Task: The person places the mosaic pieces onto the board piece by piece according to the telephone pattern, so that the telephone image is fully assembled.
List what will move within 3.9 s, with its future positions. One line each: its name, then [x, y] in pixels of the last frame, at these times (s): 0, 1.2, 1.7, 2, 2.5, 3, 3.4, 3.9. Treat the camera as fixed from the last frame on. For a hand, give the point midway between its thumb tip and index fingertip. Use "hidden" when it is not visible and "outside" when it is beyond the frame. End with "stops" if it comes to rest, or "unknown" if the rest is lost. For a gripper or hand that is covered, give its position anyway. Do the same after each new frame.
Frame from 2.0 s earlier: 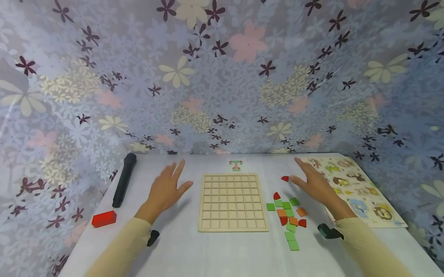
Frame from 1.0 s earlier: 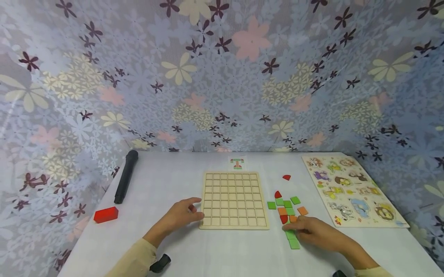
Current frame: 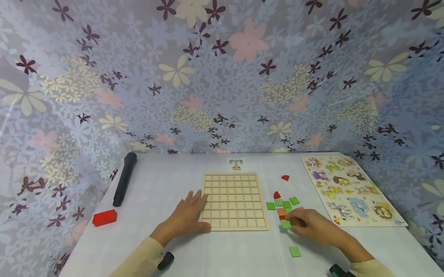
light green square tile: [286, 224] [247, 190] stops
right hand: [290, 223] [253, 189] [253, 187] [276, 171] [291, 174] [289, 177] stops

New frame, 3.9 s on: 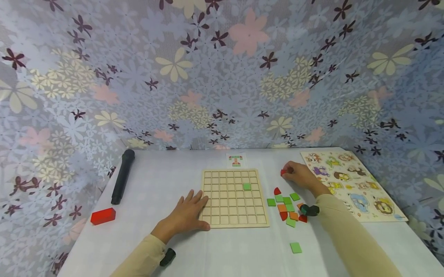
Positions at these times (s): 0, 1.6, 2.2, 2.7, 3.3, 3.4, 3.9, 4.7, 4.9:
red quarter-circle tile: [283, 172] [245, 180] stops
green square tile: [295, 197] [295, 197] [295, 197] [295, 197] [295, 196] [294, 196] [294, 193] [265, 172] [256, 170]
right hand: [288, 172] [251, 177] [276, 170] [297, 182] [297, 195] [297, 195] [297, 194] [271, 171] [262, 169]

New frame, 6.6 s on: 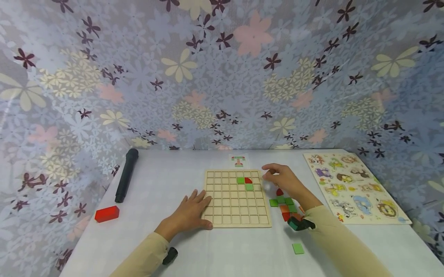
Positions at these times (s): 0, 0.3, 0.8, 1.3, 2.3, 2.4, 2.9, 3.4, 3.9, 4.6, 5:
green square tile: [289, 201] [289, 201] [289, 201] [288, 201] [282, 180] [278, 175] [246, 171] [235, 178] stops
right hand: [268, 171] [285, 178] [292, 191] [292, 199] [287, 178] [283, 173] [251, 170] [240, 177] [238, 179] [266, 164] [289, 184]

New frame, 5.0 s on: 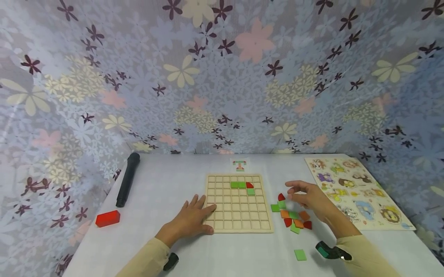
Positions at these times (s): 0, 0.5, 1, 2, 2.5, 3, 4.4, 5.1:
green square tile: [275, 208] [276, 208] [276, 208] [263, 173] [240, 173] [228, 183] stops
right hand: [290, 188] [279, 206] [279, 208] [267, 172] [246, 172] [233, 182] [280, 179] [284, 197]

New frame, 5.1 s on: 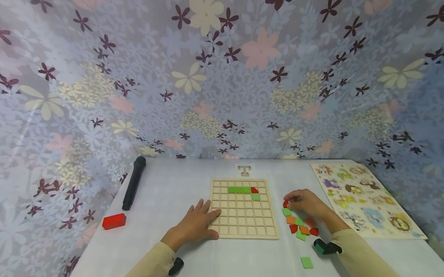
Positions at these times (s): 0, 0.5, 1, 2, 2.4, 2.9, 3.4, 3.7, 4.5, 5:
red quarter-circle tile: [286, 204] [286, 204] [284, 201] [277, 189] [240, 183] [224, 189] stops
right hand: [289, 202] [290, 201] [288, 199] [282, 189] [246, 183] [231, 188] [230, 188] [240, 187] [291, 207] [287, 211]

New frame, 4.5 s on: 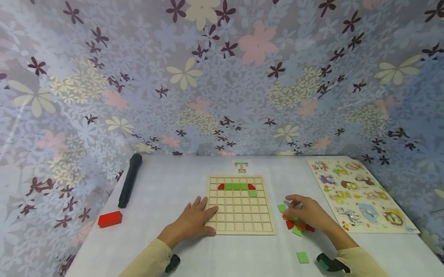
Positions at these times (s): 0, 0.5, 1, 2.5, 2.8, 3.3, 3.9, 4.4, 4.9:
light green square tile: [282, 208] [280, 207] [279, 198] [223, 190] [221, 193] stops
right hand: [288, 204] [284, 208] [280, 197] [228, 188] [227, 192] [231, 189] [286, 184] [312, 209] [309, 216]

